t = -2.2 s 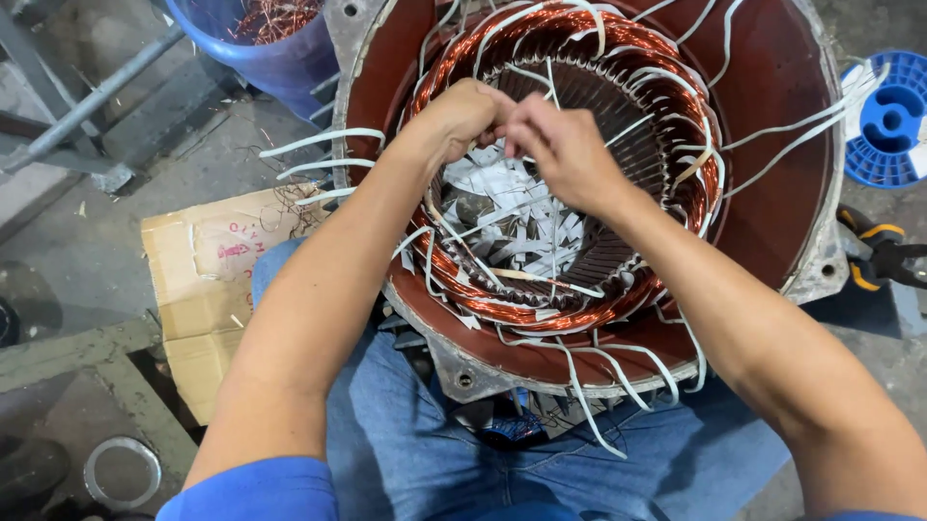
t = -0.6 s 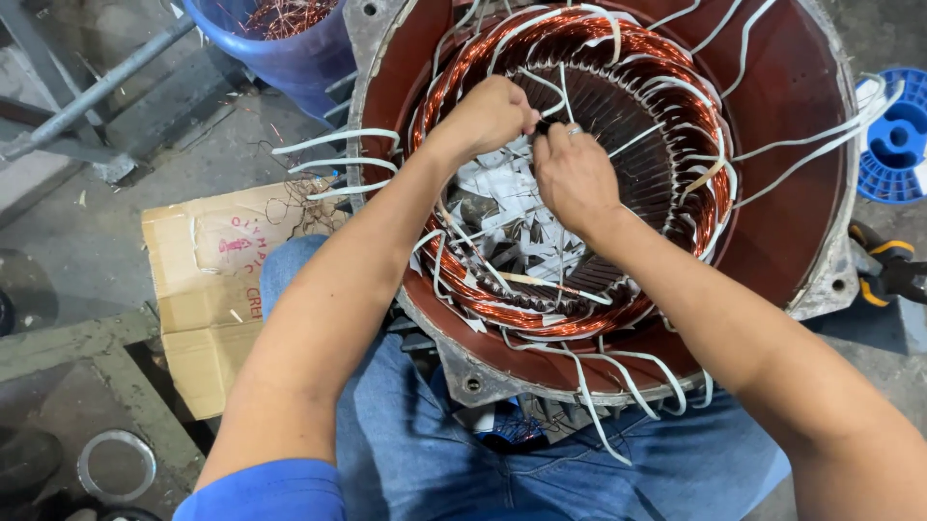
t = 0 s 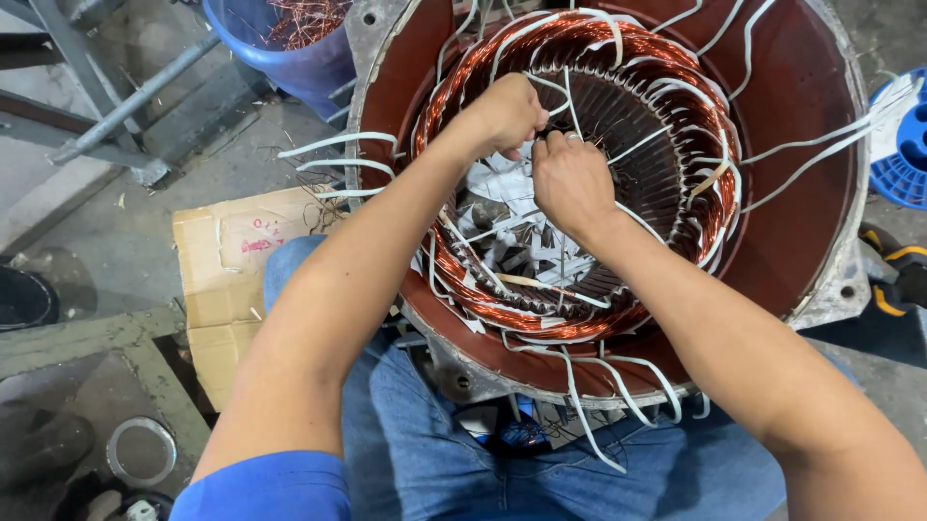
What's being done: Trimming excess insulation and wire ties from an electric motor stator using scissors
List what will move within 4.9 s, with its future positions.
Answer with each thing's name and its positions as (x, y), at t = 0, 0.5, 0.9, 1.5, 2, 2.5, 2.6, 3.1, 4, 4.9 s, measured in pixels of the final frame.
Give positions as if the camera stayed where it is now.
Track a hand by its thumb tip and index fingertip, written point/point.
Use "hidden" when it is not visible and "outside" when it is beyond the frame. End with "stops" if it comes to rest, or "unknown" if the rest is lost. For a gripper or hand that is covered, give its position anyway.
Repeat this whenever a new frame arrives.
white-sleeved copper lead wire: (559, 106) (553, 98) (552, 105) (537, 110) (531, 115) (553, 108) stops
left hand: (539, 118)/(539, 132) (530, 102)/(538, 119) (520, 122)/(533, 123) (517, 124)/(526, 126) (523, 125)/(522, 125) (515, 122)/(515, 122) (521, 122)/(519, 124) (508, 112)/(518, 112) (509, 112)/(520, 132) (525, 110)/(534, 133)
right hand: (542, 152)/(549, 152) (551, 151)/(552, 148) (565, 111)/(549, 92) (560, 116)/(543, 106) (543, 116)/(542, 108) (534, 133)/(528, 150) (541, 128)/(532, 143) (557, 144)/(535, 127) (558, 116)/(549, 88) (564, 114)/(519, 84)

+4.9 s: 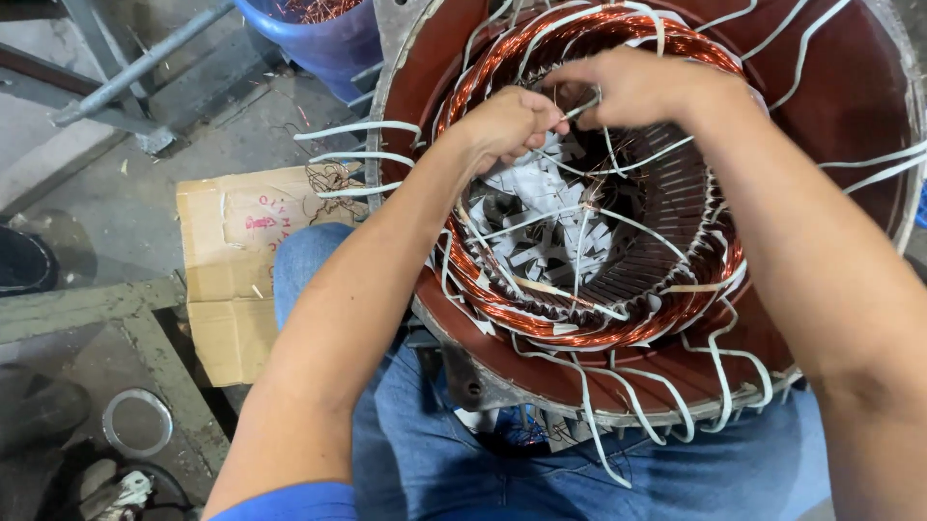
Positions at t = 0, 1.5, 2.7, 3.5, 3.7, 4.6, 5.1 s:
white-sleeved copper lead wire: (582, 107) (587, 104) (559, 83) (579, 99) (575, 86) (564, 91) (583, 120)
left hand: (558, 112)/(565, 137) (551, 116)/(552, 106) (539, 102)/(549, 103) (557, 107)/(543, 105) (553, 104)/(544, 103) (550, 108)/(541, 112) (555, 131)/(554, 119)
right hand: (598, 119)/(553, 84) (617, 84)/(574, 79) (584, 90)/(577, 97) (608, 115)/(590, 94) (600, 112)/(582, 106) (577, 100)/(567, 102) (582, 121)/(557, 138)

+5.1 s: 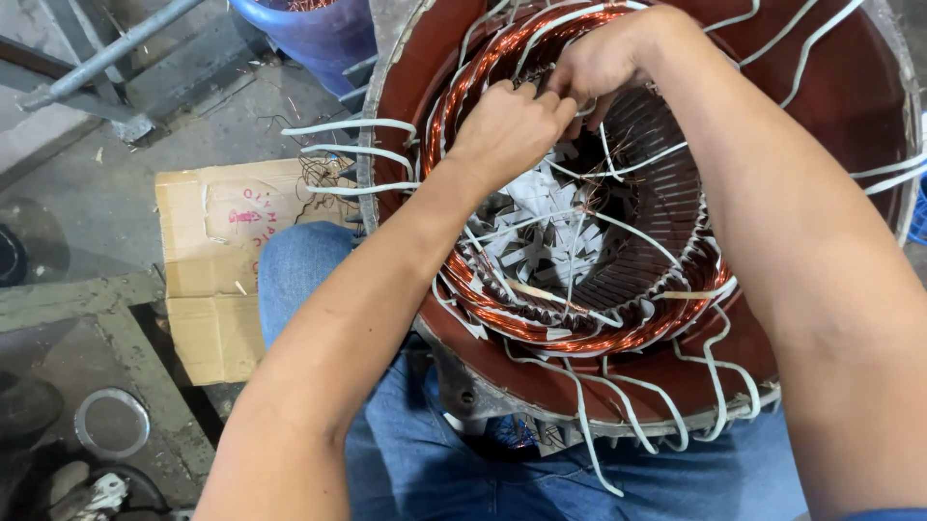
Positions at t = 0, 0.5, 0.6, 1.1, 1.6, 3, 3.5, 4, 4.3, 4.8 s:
white-sleeved copper lead wire: (582, 109) (567, 88) (558, 73) (578, 87) (577, 75) (577, 76) (573, 97) (582, 95) stops
left hand: (553, 119)/(553, 107) (533, 100)/(539, 108) (536, 98)/(541, 106) (543, 97)/(541, 106) (542, 86)/(537, 89) (552, 96)/(562, 110) (553, 104)/(562, 115) (553, 94)/(563, 112) (551, 97)/(558, 109) (552, 100)/(551, 114)
right hand: (581, 109)/(556, 127) (584, 70)/(573, 76) (582, 77)/(576, 85) (587, 136)/(560, 121) (602, 111)/(597, 111) (586, 110)/(589, 124) (590, 92)/(585, 102) (578, 117)/(570, 114) (576, 116)/(574, 118) (577, 121)/(578, 95)

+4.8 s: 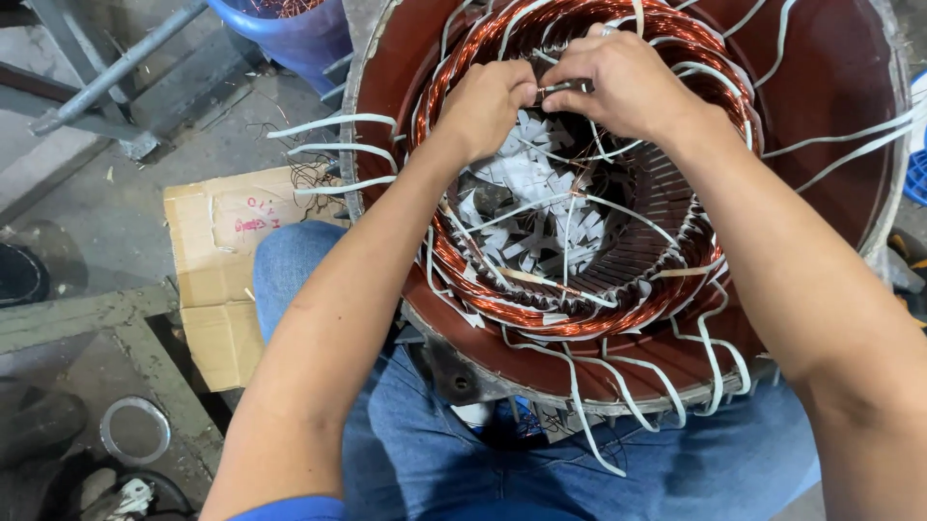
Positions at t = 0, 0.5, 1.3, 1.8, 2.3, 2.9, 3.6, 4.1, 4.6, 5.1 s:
black and yellow cutting pliers: (910, 275) (910, 275) (910, 275) (910, 275) (910, 275) (910, 275) (910, 275) (910, 275) (910, 275) outside
white-sleeved copper lead wire: (556, 87) (544, 86) (551, 90) (547, 81) (544, 83) (543, 83) (548, 85) (562, 80) (589, 72) (586, 57)
left hand: (525, 90)/(525, 105) (523, 96)/(523, 116) (530, 95)/(537, 109) (527, 88)/(537, 102) (523, 88)/(534, 99) (524, 85)/(533, 99) (526, 86)/(535, 101) (528, 84)/(543, 96) (543, 82)/(560, 80) (530, 67)/(562, 70)
right hand: (552, 110)/(551, 83) (546, 91)/(561, 92) (565, 89)/(548, 98) (556, 83)/(541, 78) (550, 90)/(543, 85) (553, 89)/(544, 76) (565, 98)/(545, 86) (670, 63)/outside outside (921, 289)/(909, 300)

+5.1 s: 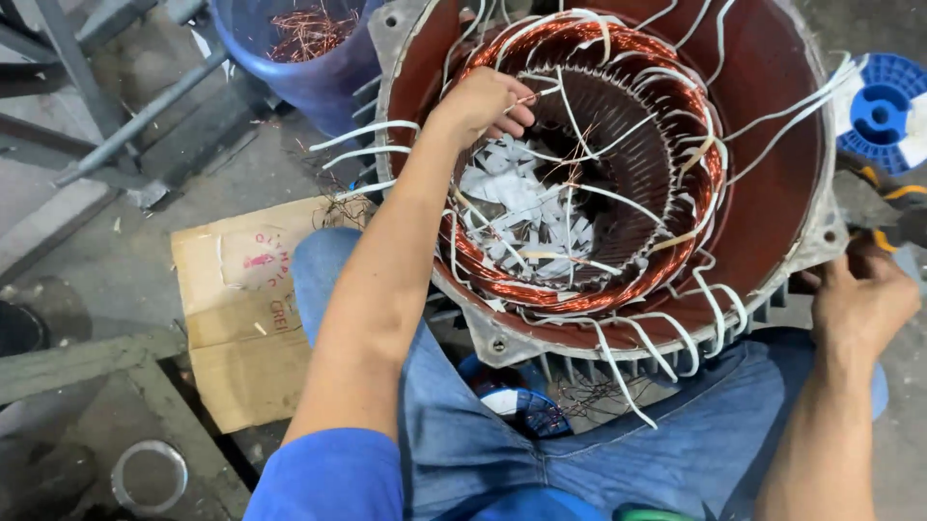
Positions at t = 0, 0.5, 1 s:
black and yellow cutting pliers: (886, 211) (790, 184) (570, 118)
white-sleeved copper lead wire: (549, 90) (533, 94) (517, 84)
left hand: (506, 100)/(531, 102) (506, 100)/(519, 109) (499, 84)/(513, 90)
right hand: (837, 249)/(831, 259) (775, 213)/(778, 171) (571, 158)/(576, 133)

